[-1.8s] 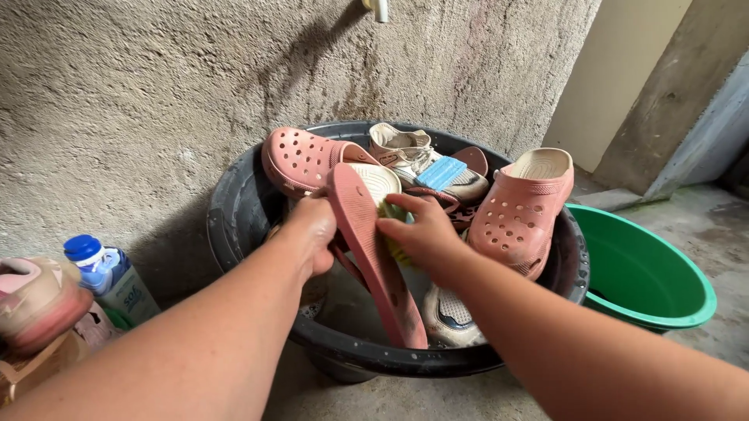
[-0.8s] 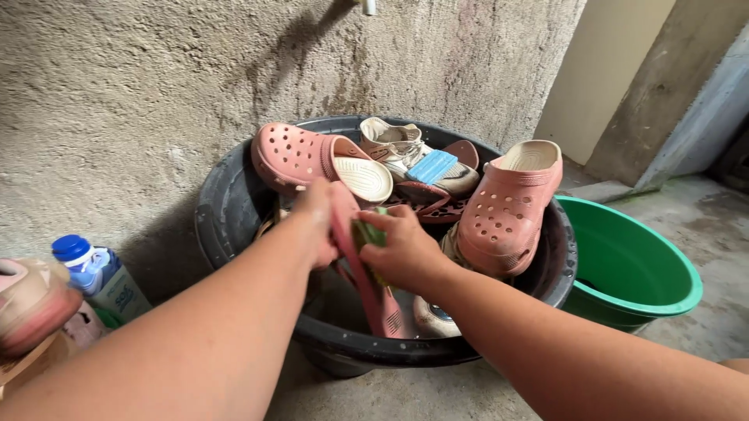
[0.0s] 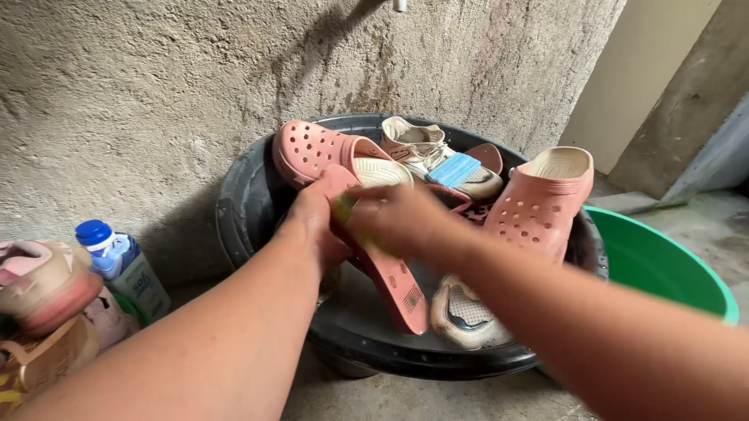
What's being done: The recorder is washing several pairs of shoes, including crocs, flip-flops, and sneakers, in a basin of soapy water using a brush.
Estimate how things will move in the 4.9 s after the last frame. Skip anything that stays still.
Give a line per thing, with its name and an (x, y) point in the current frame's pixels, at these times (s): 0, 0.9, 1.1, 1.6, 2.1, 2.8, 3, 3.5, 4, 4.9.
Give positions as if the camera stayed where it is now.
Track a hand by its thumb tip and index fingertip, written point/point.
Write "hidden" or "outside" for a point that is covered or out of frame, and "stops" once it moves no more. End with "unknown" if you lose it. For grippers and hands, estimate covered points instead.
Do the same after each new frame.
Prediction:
pink leopard-print flip-flop: (377, 255) (351, 222) (373, 245) (372, 249) (375, 245) (356, 211) (404, 259) (388, 247) (322, 159) (305, 157)
green scrub brush: (349, 214) (352, 262) (392, 246) (393, 246) (401, 251) (366, 248) (387, 231) (433, 289) (360, 202) (369, 224)
left hand: (328, 171)/(372, 182) (335, 177)/(374, 188) (341, 180)/(379, 191) (340, 179)/(379, 189) (341, 176)/(379, 186) (349, 171)/(385, 182) (365, 179)/(394, 189) (399, 261)/(398, 274) (310, 152)/(389, 176) (263, 160)/(336, 148)
right hand: (358, 206)/(353, 196) (358, 250)/(351, 250) (380, 227)/(371, 229) (380, 222)/(376, 227) (391, 233)/(386, 233) (364, 241)/(361, 226) (380, 202)/(376, 210) (403, 262)/(407, 267) (357, 226)/(360, 179) (369, 258)/(362, 208)

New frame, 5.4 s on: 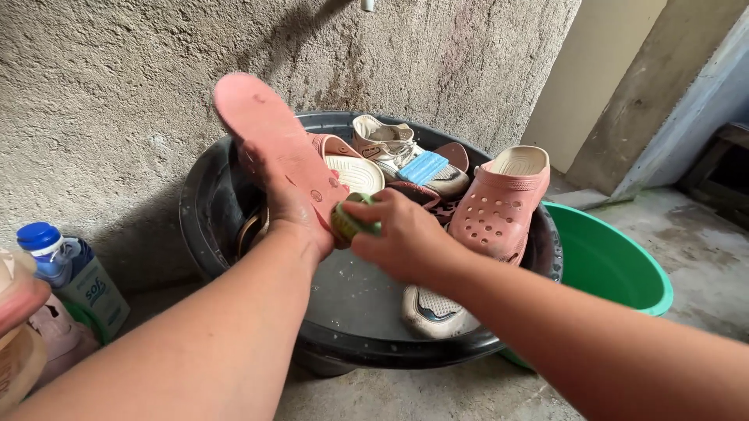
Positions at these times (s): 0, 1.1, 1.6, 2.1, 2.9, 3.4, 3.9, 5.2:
pink leopard-print flip-flop: (281, 152) (285, 168) (301, 168) (246, 150) (289, 172) (284, 162) (282, 158) (313, 147)
green scrub brush: (352, 219) (358, 201) (383, 210) (353, 238) (359, 207) (350, 226) (345, 225) (328, 160)
left hand: (240, 152)/(319, 144) (232, 158)/(304, 149) (254, 155)/(327, 157) (240, 146)/(283, 175) (239, 159)/(306, 153) (241, 157)/(308, 146) (246, 151)/(297, 149) (274, 147)/(351, 151)
right hand: (357, 245)/(348, 205) (362, 222)/(358, 191) (378, 230)/(378, 211) (353, 232)/(338, 222) (355, 234)/(358, 203) (352, 250)/(358, 217) (345, 252)/(340, 212) (319, 182)/(323, 153)

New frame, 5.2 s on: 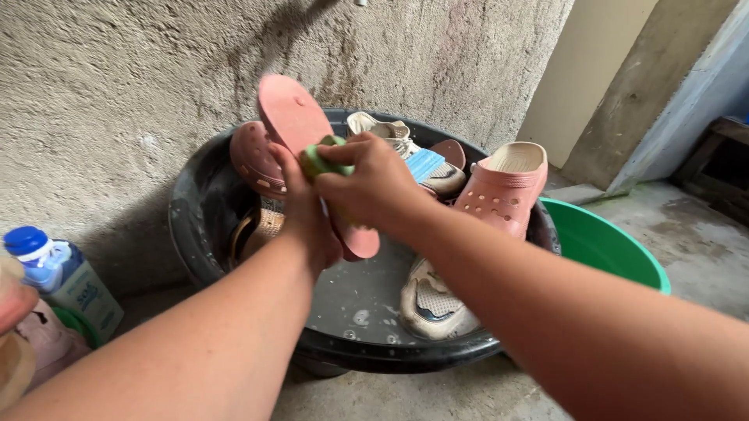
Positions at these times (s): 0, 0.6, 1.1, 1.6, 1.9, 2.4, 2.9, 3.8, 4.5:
pink leopard-print flip-flop: (309, 146) (315, 166) (309, 166) (296, 162) (285, 200) (344, 166) (381, 121) hidden hidden
green scrub brush: (324, 160) (368, 191) (365, 201) (342, 306) stops
left hand: (269, 147)/(347, 150) (270, 148)/(345, 148) (261, 153)/(330, 148) (252, 120)/(324, 154) (239, 147)/(309, 188) (306, 112)/(368, 154) (338, 98)/(385, 119) (548, 169)/(537, 174) (519, 182)/(515, 188)
right hand: (315, 182)/(319, 153) (356, 185)/(351, 171) (354, 213)/(360, 192) (352, 236)/(343, 249) (397, 231)/(382, 235) (316, 35)/(307, 64) (377, 198)/(392, 159) (597, 193)/(568, 191) (566, 179)/(575, 176)

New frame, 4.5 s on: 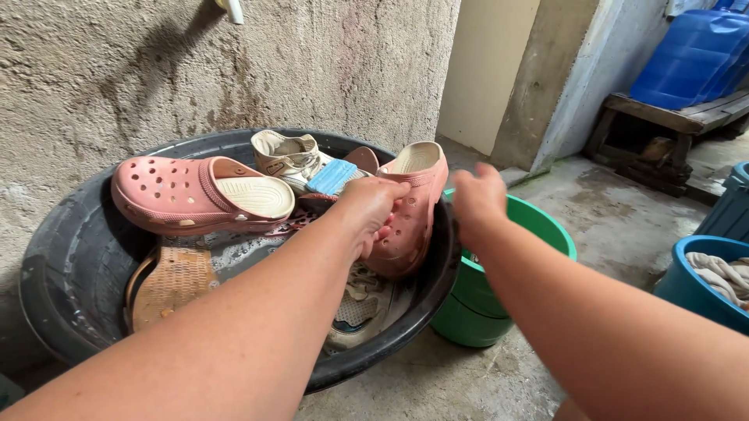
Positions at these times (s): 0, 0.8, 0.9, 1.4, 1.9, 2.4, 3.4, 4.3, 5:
pink leopard-print flip-flop: hidden (465, 253) (470, 252) (487, 252) (497, 251) (495, 242) (138, 194) (152, 233) (127, 237)
left hand: (407, 186)/(408, 191) (315, 196)/(321, 195) (326, 174)/(332, 172) (478, 190)/(479, 201) (461, 270)/(456, 288) (453, 261)/(454, 283) (208, 165)/(239, 180) (180, 259)/(207, 246) (129, 263)/(202, 249)
right hand: (458, 175)/(469, 170) (319, 182)/(326, 157) (332, 161)/(340, 140) (470, 192)/(477, 183) (465, 275)/(475, 266) (481, 232)/(479, 241) (257, 99)/(232, 115) (138, 105)/(148, 110) (191, 115)/(181, 128)

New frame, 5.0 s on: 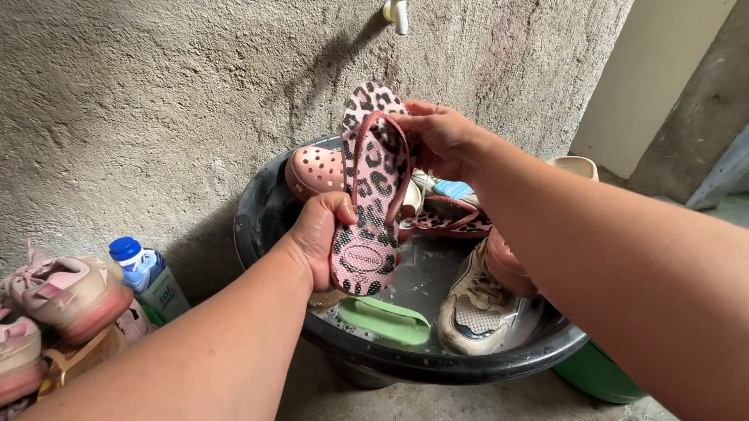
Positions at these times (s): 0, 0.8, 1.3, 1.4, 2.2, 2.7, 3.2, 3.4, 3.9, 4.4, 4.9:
pink leopard-print flip-flop: (371, 189) (325, 209) (339, 174) (338, 157) (599, 95) (724, 236) hidden hidden hidden hidden hidden
pink croc clog: (321, 174) (321, 174) (321, 174) (321, 174) (321, 174) (321, 174) (321, 174) (321, 174) (321, 174) (321, 174) (368, 138)
left hand: (352, 214)/(396, 214) (343, 222)/(346, 207) (337, 165)/(363, 171) (346, 150)/(366, 153) (555, 117)/(566, 138) (696, 193)/(670, 215) (690, 152)/(657, 172) (629, 116)/(609, 140) (400, 164)/(396, 193) (353, 210)/(344, 219) (376, 200)/(376, 191)
right hand: (397, 102)/(386, 113) (418, 226)/(402, 219) (368, 179)/(369, 186) (378, 189)/(382, 184) (573, 121)/(538, 134) (709, 191)/(675, 203) (659, 156)/(622, 163) (607, 117)/(593, 136) (422, 186)/(425, 184) (413, 244)/(424, 215) (383, 151)/(384, 155)

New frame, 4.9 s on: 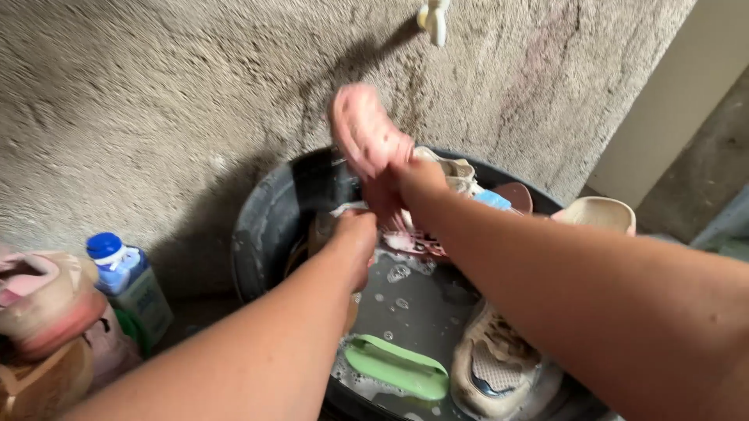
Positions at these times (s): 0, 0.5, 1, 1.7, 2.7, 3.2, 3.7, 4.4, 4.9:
green scrub brush: (396, 368) (396, 368) (396, 368) (396, 368) (396, 368) (375, 387) (433, 316) (453, 252) (398, 283)
pink croc clog: (373, 146) (366, 158) (371, 174) stops
pink leopard-print flip-flop: (415, 242) (408, 234) (446, 247) (442, 299) (343, 274) (342, 278) (344, 291) (360, 292) (348, 310)
white lace-up sneaker: (456, 181) (456, 181) (445, 186) (436, 202) (430, 234) stops
blue soap bar: (491, 200) (491, 200) (474, 209) (450, 221) (427, 264) (436, 269) stops
left hand: (378, 225)/(379, 213) (444, 270)/(456, 258) (454, 263)/(452, 259) (449, 280)/(430, 258) (348, 297)/(333, 270) (372, 240)/(352, 274) (339, 271)/(346, 296) (357, 272)/(378, 243) (358, 288)/(350, 287)
right hand: (391, 167)/(391, 171) (359, 163)/(357, 179) (445, 214)/(471, 169) (436, 245)/(475, 189) (429, 280)/(447, 256) outside/(370, 379) (401, 298)/(411, 317) (436, 254)/(470, 227) (392, 310)/(401, 263)

